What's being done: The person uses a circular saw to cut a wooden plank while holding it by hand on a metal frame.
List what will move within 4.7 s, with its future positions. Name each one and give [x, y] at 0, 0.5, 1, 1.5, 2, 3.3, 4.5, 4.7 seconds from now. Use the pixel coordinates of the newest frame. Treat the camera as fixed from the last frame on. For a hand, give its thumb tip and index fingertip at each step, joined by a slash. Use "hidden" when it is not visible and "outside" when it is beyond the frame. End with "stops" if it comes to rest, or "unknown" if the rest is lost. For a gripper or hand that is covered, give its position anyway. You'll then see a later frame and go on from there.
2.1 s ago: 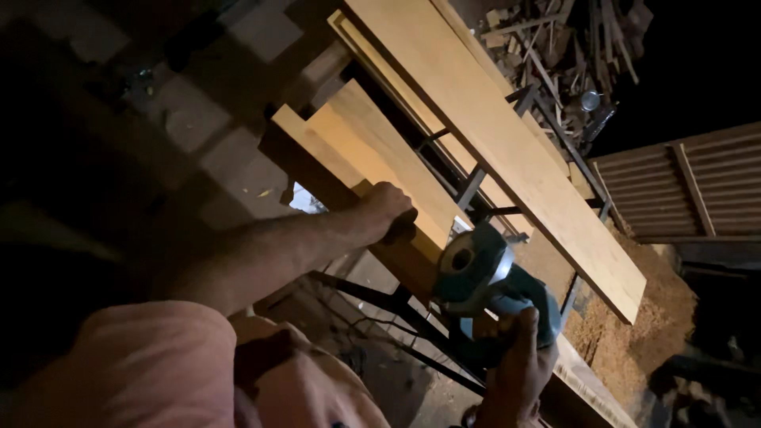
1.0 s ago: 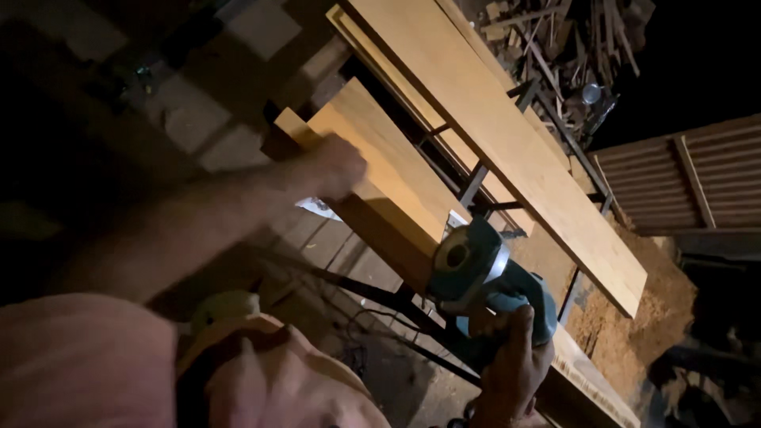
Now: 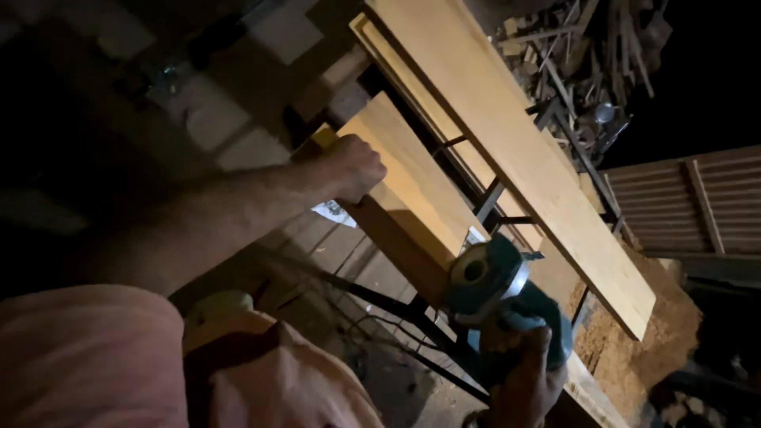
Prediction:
teal circular saw: [504, 297] [499, 292] [500, 292] [493, 289] [494, 283] [490, 275] [482, 271] [482, 270]
wooden plank with saw-marked edge: [428, 262] [426, 262] [426, 261] [419, 256] [421, 254] [419, 245] [410, 246] [409, 243]
left hand: [351, 188]/[355, 180] [355, 189]/[358, 180] [360, 190]/[361, 182] [365, 186]/[365, 180] [371, 180]/[368, 178] [376, 176]/[374, 176] stops
right hand: [543, 326]/[522, 325] [545, 326]/[525, 330] [544, 321]/[521, 323] [540, 319]/[519, 325] [538, 313]/[517, 316] [536, 301]/[517, 308] [527, 300]/[507, 307] [526, 300]/[508, 308]

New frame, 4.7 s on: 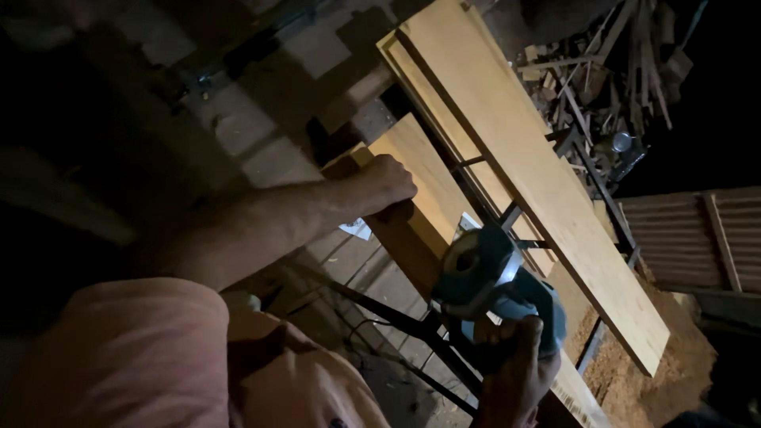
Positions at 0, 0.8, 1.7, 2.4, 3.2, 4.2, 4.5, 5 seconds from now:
teal circular saw: [492, 290] [489, 288] [513, 365] [473, 354] [425, 285] [423, 272] stops
wooden plank with saw-marked edge: [420, 260] [418, 259] [450, 303] [430, 300] [463, 308] [458, 305] [457, 302] [466, 310]
left hand: [393, 194]/[393, 195] [404, 199]/[408, 198] [360, 202]/[365, 190] [325, 197]/[335, 177] [321, 197]/[322, 194] [322, 200]/[324, 199] [321, 201]/[326, 199] [329, 209]/[330, 207]
right hand: [535, 323]/[516, 329] [538, 318]/[516, 326] [562, 401]/[547, 383] [512, 388]/[493, 383] [448, 321]/[430, 319] [438, 299]/[423, 303] [437, 293]/[421, 296] [443, 299]/[421, 306]

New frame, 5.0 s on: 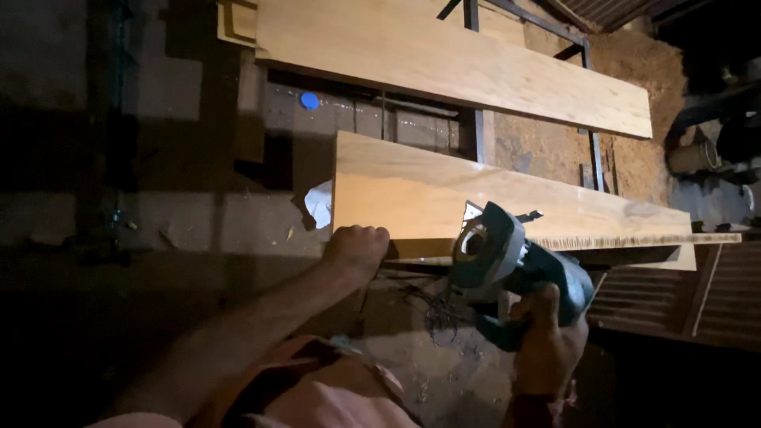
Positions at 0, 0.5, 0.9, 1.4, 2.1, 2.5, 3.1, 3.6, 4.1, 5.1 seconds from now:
teal circular saw: [514, 267] [509, 270] [511, 267] [508, 263] [501, 267] [501, 263] [499, 262] [498, 256] [494, 256] [482, 248]
wooden plank with saw-marked edge: [545, 244] [552, 247] [554, 248] [551, 244] [551, 249] [554, 249] [558, 250] [557, 243] [558, 243] [569, 249]
left hand: [374, 250]/[372, 247] [375, 249]/[376, 245] [377, 251]/[378, 245] [381, 248]/[381, 245] [380, 249]/[385, 242] [382, 246]/[386, 234] [385, 258]/[381, 235] [385, 253]/[384, 233] [385, 250]/[385, 228] [387, 244]/[385, 224]
right hand: [553, 288]/[533, 295] [552, 285]/[533, 289] [552, 283]/[534, 289] [551, 283]/[535, 287] [546, 283]/[531, 284] [549, 284]/[533, 284] [548, 280]/[529, 283] [543, 277]/[530, 276] [540, 272]/[523, 271] [530, 260]/[513, 266]

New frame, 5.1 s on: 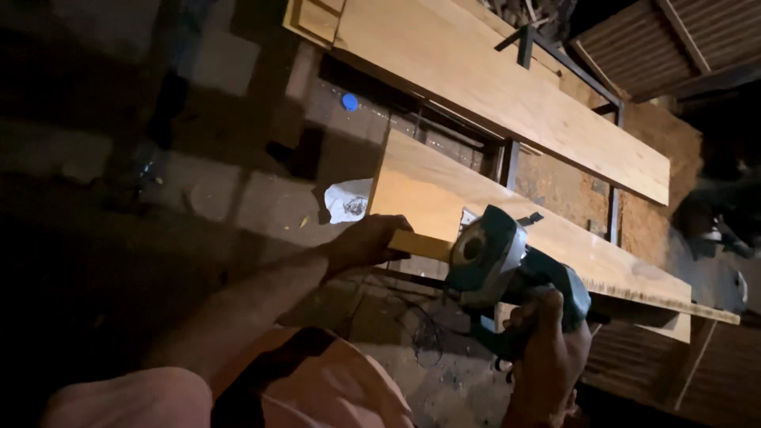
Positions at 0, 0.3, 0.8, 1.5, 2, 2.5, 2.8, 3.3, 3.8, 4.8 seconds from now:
teal circular saw: [509, 273] [506, 275] [498, 261] [497, 272] [556, 302] [561, 327] [548, 299] [521, 287] stops
wooden plank with saw-marked edge: [589, 289] [590, 289] [583, 279] [587, 295] [473, 248] [587, 287] [570, 273] [598, 298] [601, 289] [590, 288]
left hand: [408, 253]/[409, 233] [409, 252]/[410, 231] [409, 251]/[410, 228] [410, 247]/[410, 224] [413, 240]/[410, 214] [410, 237]/[424, 209] [404, 237]/[418, 214] [402, 244]/[413, 236] [406, 256]/[419, 241] [412, 257]/[424, 245]
right hand: [556, 293]/[537, 296] [555, 291]/[536, 296] [547, 290]/[530, 289] [541, 285]/[523, 294] [640, 337]/[603, 315] [647, 366]/[605, 338] [603, 325]/[586, 313] [571, 307]/[548, 313] [570, 309]/[549, 314] [561, 308]/[541, 315]

